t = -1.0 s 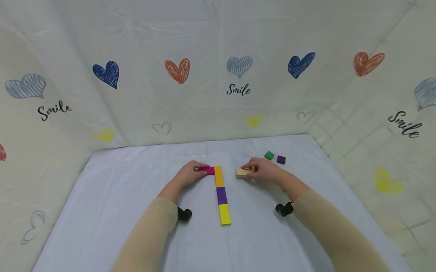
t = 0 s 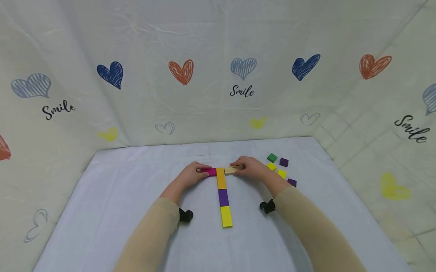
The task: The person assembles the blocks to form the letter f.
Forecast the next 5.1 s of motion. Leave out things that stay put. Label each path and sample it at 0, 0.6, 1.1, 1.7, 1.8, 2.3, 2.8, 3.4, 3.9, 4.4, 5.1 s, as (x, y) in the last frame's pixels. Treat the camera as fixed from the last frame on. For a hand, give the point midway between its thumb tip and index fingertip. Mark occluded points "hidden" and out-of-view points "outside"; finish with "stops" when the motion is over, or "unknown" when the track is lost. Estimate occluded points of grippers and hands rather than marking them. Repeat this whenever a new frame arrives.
purple rectangular block: (292, 184) (292, 184) (292, 184) (292, 184) (292, 184) (292, 184) (292, 184) (291, 186) (293, 184) (296, 181) (284, 167)
right hand: (237, 170) (236, 171) (235, 170) (247, 167) (252, 169) (283, 177) (297, 186) (297, 185) (298, 184) (303, 177) (290, 162)

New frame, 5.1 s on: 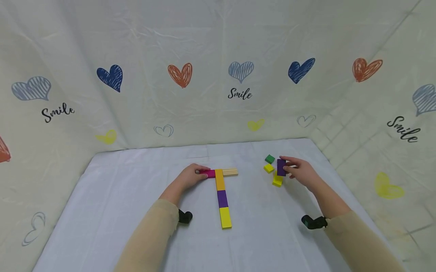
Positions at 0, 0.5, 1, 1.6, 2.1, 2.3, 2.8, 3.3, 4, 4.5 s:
purple rectangular block: (281, 168) (250, 159) (225, 158) (217, 161) stops
right hand: (288, 163) (255, 155) (230, 153) (222, 156) (222, 160) (221, 160) (223, 160) (236, 159) (274, 168) (283, 176)

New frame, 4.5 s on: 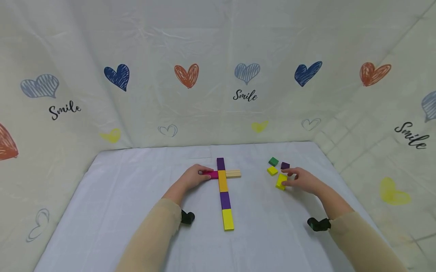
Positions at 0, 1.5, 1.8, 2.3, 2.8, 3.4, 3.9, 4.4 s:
yellow rectangular block: (281, 181) (273, 168) (261, 160) (238, 151) (228, 149) (225, 151) stops
right hand: (287, 179) (280, 162) (269, 154) (246, 146) (235, 143) (232, 148) (233, 148) (249, 148)

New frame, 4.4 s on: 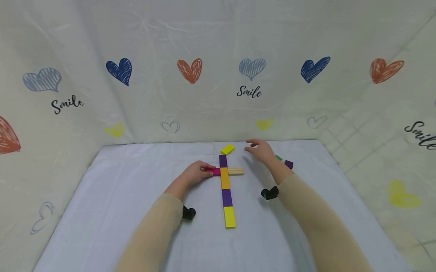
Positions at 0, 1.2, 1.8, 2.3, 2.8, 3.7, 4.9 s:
small yellow square block: hidden (274, 168) (250, 154) (241, 148) (238, 147) stops
right hand: (252, 146) (280, 169) (255, 154) (247, 148) (245, 147) (252, 145) (282, 159)

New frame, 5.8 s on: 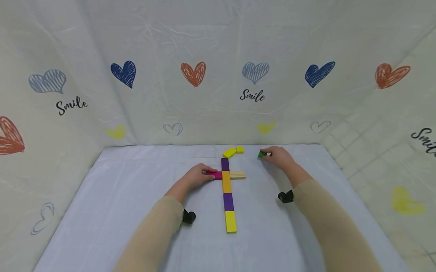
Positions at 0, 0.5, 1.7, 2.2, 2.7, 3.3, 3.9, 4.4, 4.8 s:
small green square block: (262, 154) (253, 153) (247, 151) stops
right hand: (268, 155) (259, 154) (253, 152) (253, 151) (256, 150) (269, 153) (291, 164) (297, 169) (298, 169)

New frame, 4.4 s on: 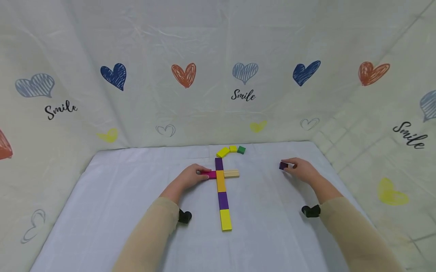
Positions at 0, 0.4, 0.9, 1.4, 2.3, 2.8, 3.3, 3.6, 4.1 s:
small purple square block: (283, 165) (283, 166) (284, 166) (281, 164) (255, 156) (250, 156) stops
right hand: (289, 166) (290, 167) (288, 167) (286, 166) (260, 157) (255, 157) stops

